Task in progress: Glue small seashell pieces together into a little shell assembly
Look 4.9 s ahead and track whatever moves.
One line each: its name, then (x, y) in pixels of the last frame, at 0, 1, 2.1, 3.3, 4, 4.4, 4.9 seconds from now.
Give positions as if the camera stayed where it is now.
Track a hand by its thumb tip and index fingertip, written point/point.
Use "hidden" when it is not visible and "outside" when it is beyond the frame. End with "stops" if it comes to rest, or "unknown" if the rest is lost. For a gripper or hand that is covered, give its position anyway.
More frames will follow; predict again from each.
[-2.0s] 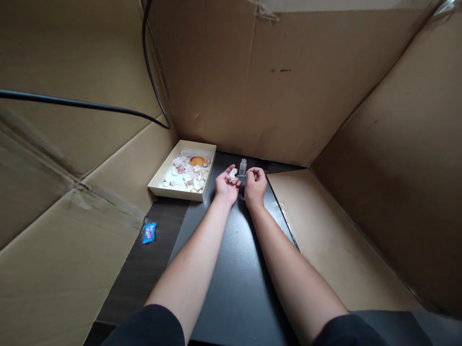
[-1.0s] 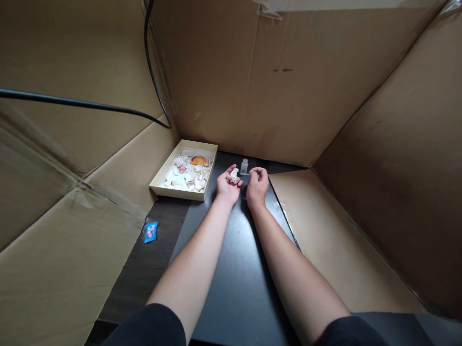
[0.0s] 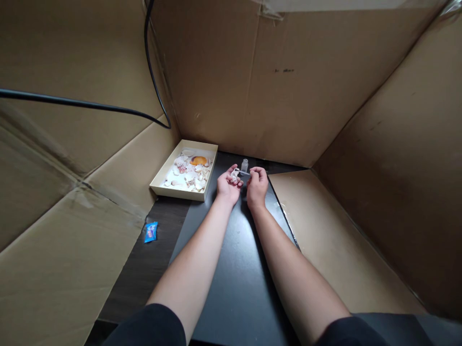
small white seashell assembly: (235, 175) (234, 174) (234, 174) (233, 184) stops
left hand: (233, 178)/(236, 167) (234, 178)/(234, 165) (233, 179)/(234, 165) (236, 189)/(233, 176) (236, 192)/(236, 178) stops
right hand: (252, 171)/(251, 172) (251, 172)/(251, 172) (249, 172)/(249, 173) (251, 182)/(253, 180) stops

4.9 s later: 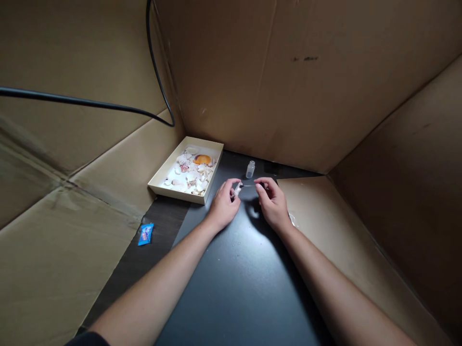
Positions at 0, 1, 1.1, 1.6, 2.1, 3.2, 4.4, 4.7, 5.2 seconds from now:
left hand: (236, 198)/(242, 182) (234, 196)/(238, 190) (234, 197)/(238, 191) (232, 197)/(237, 192) (233, 196)/(238, 191) (235, 190)/(238, 187) (235, 187)/(235, 182) stops

